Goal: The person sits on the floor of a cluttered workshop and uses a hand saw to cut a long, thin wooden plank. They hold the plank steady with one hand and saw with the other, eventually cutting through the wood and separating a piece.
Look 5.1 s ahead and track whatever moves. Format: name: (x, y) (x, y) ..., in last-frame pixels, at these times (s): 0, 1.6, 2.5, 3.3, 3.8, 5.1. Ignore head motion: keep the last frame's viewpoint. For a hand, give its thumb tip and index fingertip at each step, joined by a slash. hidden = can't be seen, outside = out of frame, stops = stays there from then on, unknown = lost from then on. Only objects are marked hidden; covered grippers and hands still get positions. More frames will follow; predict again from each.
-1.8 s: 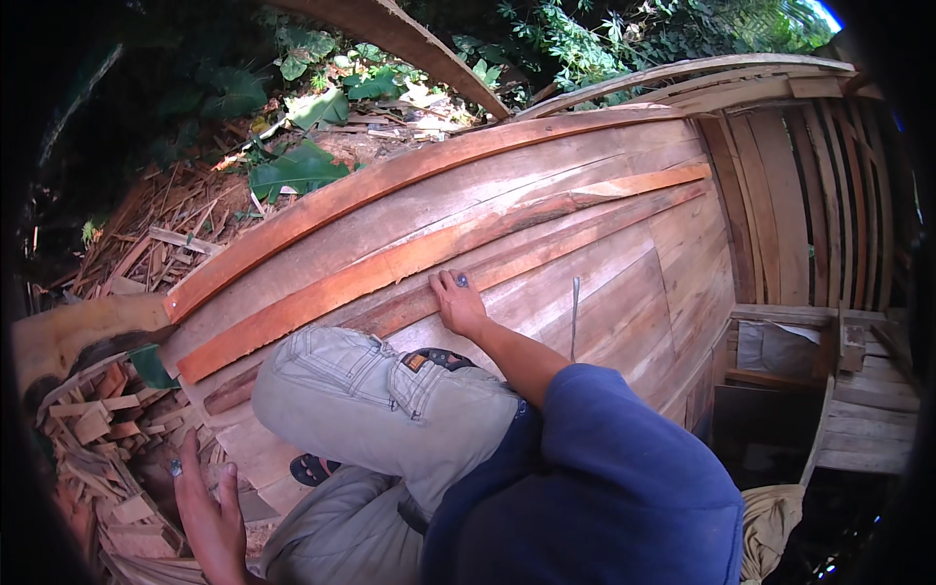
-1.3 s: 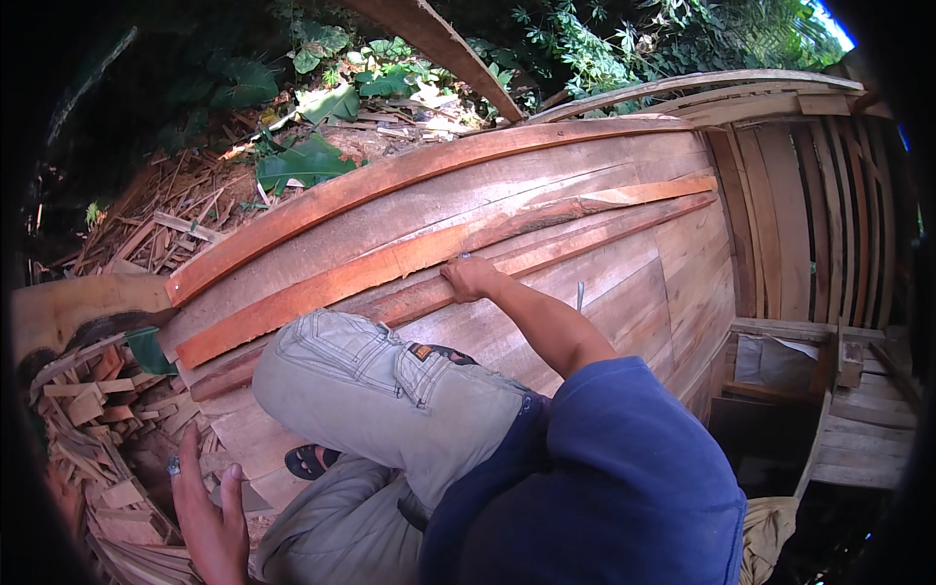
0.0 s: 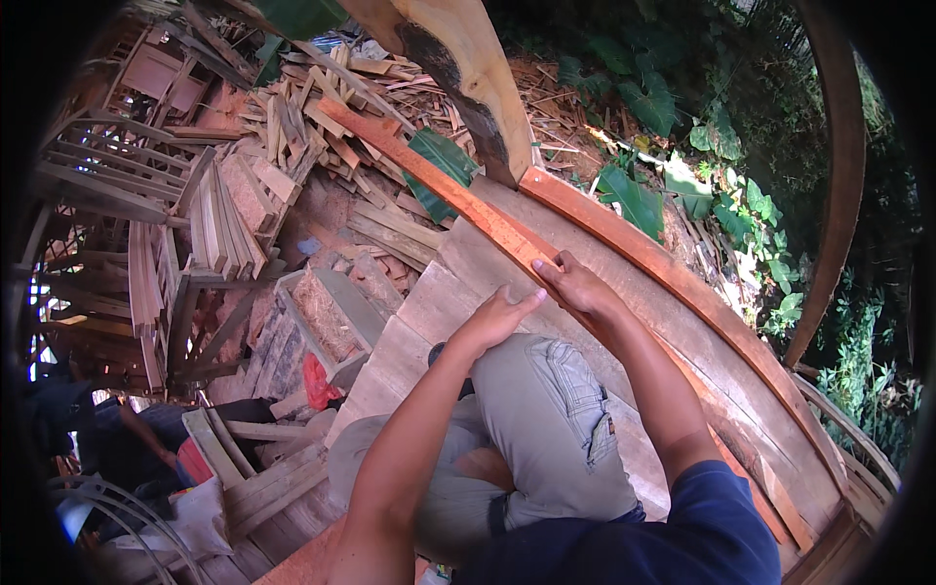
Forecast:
long thin reddish wooden plank: (534, 260) (473, 259) (390, 292) (367, 311) (393, 298) (422, 259)
left hand: (538, 296)/(510, 290) (463, 275)/(451, 272) (397, 274)/(410, 276) (342, 302)/(351, 305) (313, 307)/(328, 310) (380, 282)/(393, 284)
right hand: (538, 262)/(553, 268) (608, 369)/(617, 337) (552, 340)/(558, 297) (538, 331)/(546, 306) (495, 305)/(489, 274) (649, 362)/(655, 341)

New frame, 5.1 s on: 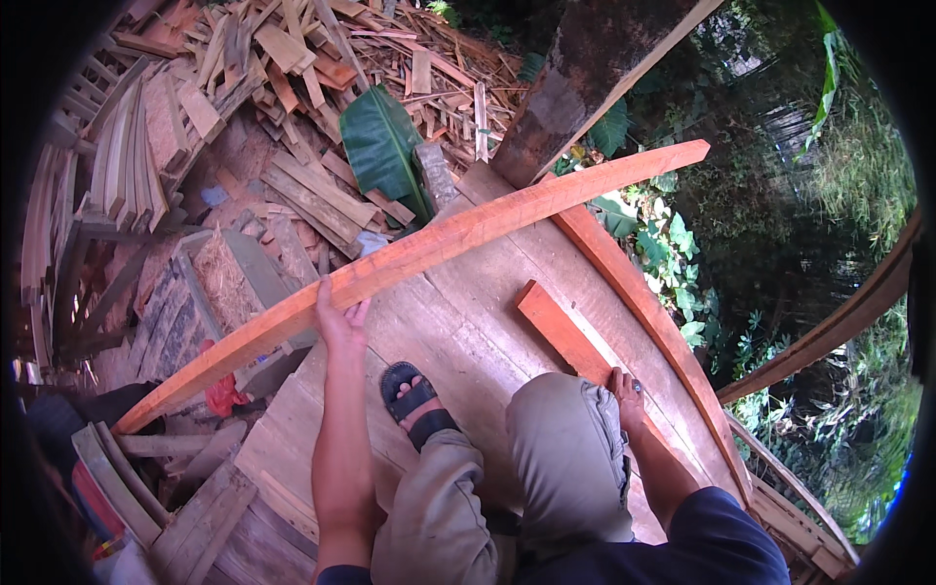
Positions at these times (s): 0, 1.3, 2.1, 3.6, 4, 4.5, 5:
long thin reddish wooden plank: (402, 260) (396, 294) (443, 312) (448, 293) (429, 317) (422, 312) (401, 318)
left hand: (323, 275)/(334, 277) (387, 310)/(424, 288) (429, 333)/(470, 304) (389, 361)/(368, 345) (398, 354)/(378, 341) (404, 343)/(380, 332) (400, 339)/(378, 329)
right hand: (610, 395)/(617, 375) (705, 163)/(695, 162) (708, 105)/(699, 104) (636, 117)/(616, 111) (615, 130)/(608, 133) (591, 152)/(589, 159) (547, 261)/(544, 239)

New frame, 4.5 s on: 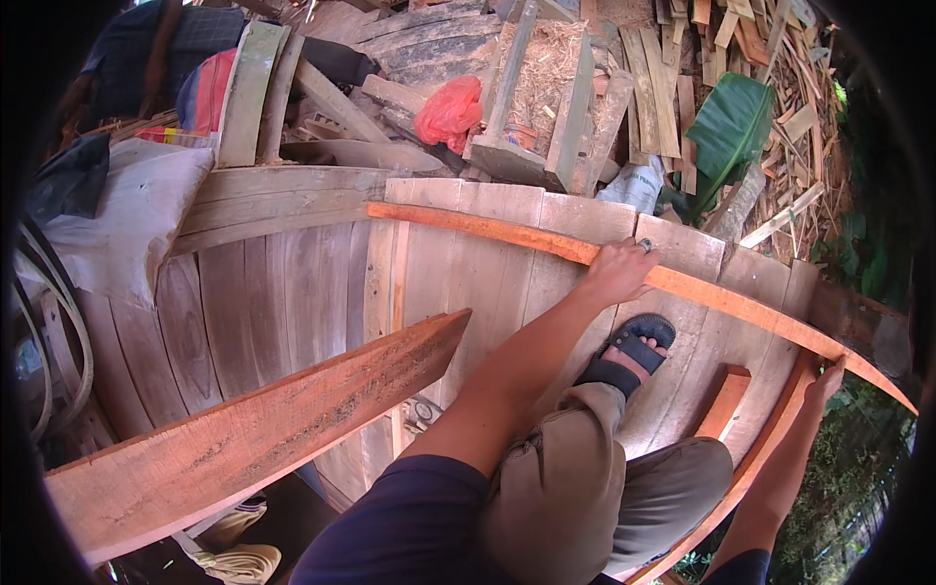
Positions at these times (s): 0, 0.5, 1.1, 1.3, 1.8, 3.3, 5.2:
long thin reddish wooden plank: (665, 279) (671, 275) (674, 267) (666, 268) (669, 267) (496, 232) (608, 262)
left hand: (648, 289)/(646, 260) (650, 283)/(648, 257) (647, 260)/(645, 239) (636, 258)/(638, 240) (628, 260)/(634, 230) (640, 280)/(638, 272) (698, 399)/(694, 357)
right hand: (842, 354)/(834, 352) (759, 370)/(772, 355) (728, 404)/(742, 395) (726, 394)/(739, 391) (718, 295)/(722, 275) (710, 258)/(716, 257) (717, 296)/(729, 287)

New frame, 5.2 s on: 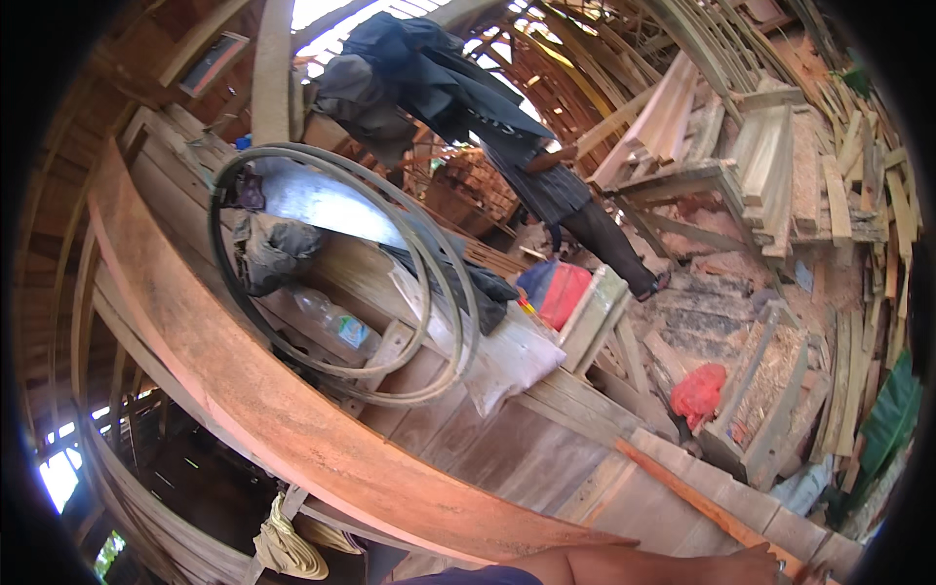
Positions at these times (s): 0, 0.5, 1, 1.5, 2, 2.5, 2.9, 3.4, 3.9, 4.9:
long thin reddish wooden plank: (739, 531) (776, 553) (778, 563) (763, 551) (759, 550) (757, 555) (756, 560) (756, 553) (762, 542) (780, 571)
left hand: outside outside outside (728, 548)/(739, 519) (731, 547)/(736, 523) (727, 550)/(731, 529) (724, 554)/(730, 533) (728, 550)/(733, 527) (742, 543)/(745, 521) (724, 543)/(735, 522)
right hand: (802, 572)/(815, 566) (798, 584)/(811, 572) (788, 584)/(802, 576) outside/(810, 568) outside/(814, 565) outside/(812, 567) outside/(812, 569) outside/(815, 566) (807, 584)/(826, 565) unknown

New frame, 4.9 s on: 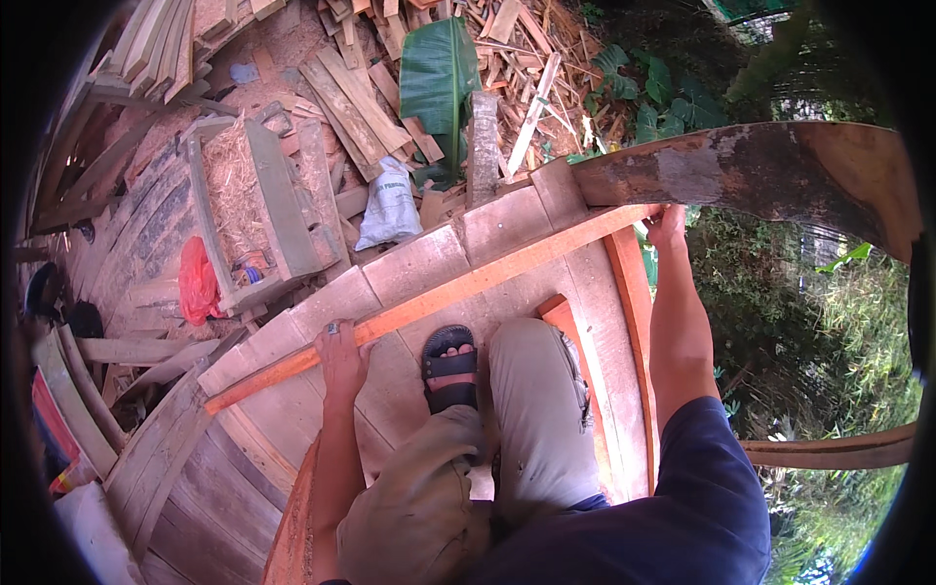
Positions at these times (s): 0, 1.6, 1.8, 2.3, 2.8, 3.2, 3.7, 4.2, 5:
long thin reddish wooden plank: (461, 288) (449, 268) (448, 268) (444, 265) (432, 247) (434, 245) (428, 245) (426, 246) (442, 243)
left hand: (373, 341)/(353, 321) (379, 331)/(355, 312) (382, 324)/(358, 303) (367, 378)/(335, 349) (361, 459)/(342, 436) outside/(163, 564) unknown
right hand: (673, 189)/(657, 188) (588, 304)/(590, 285) (516, 291)/(501, 253) (513, 292)/(492, 243) (509, 283)/(485, 235) (511, 280)/(489, 232) (497, 276)/(482, 232) (490, 272)/(474, 238) (495, 287)/(482, 237)

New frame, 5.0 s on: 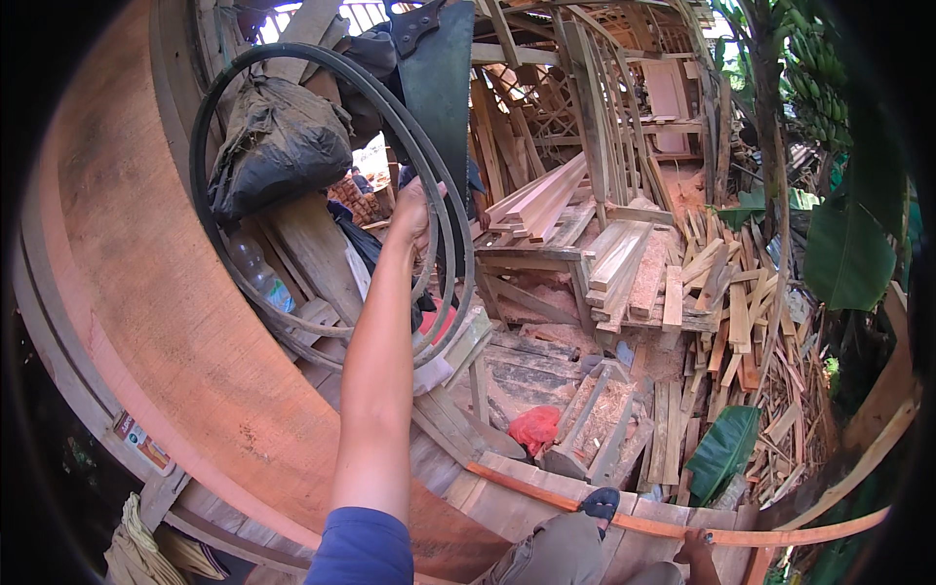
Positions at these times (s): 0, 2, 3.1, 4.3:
long thin reddish wooden plank: (665, 529) (702, 525) (721, 536) (723, 535)
hand saw: (436, 102) (846, 478) outside (799, 571)
left hand: (443, 180)/(446, 180) (474, 338)/(475, 317) (668, 534)/(698, 528) (668, 531)/(699, 527)

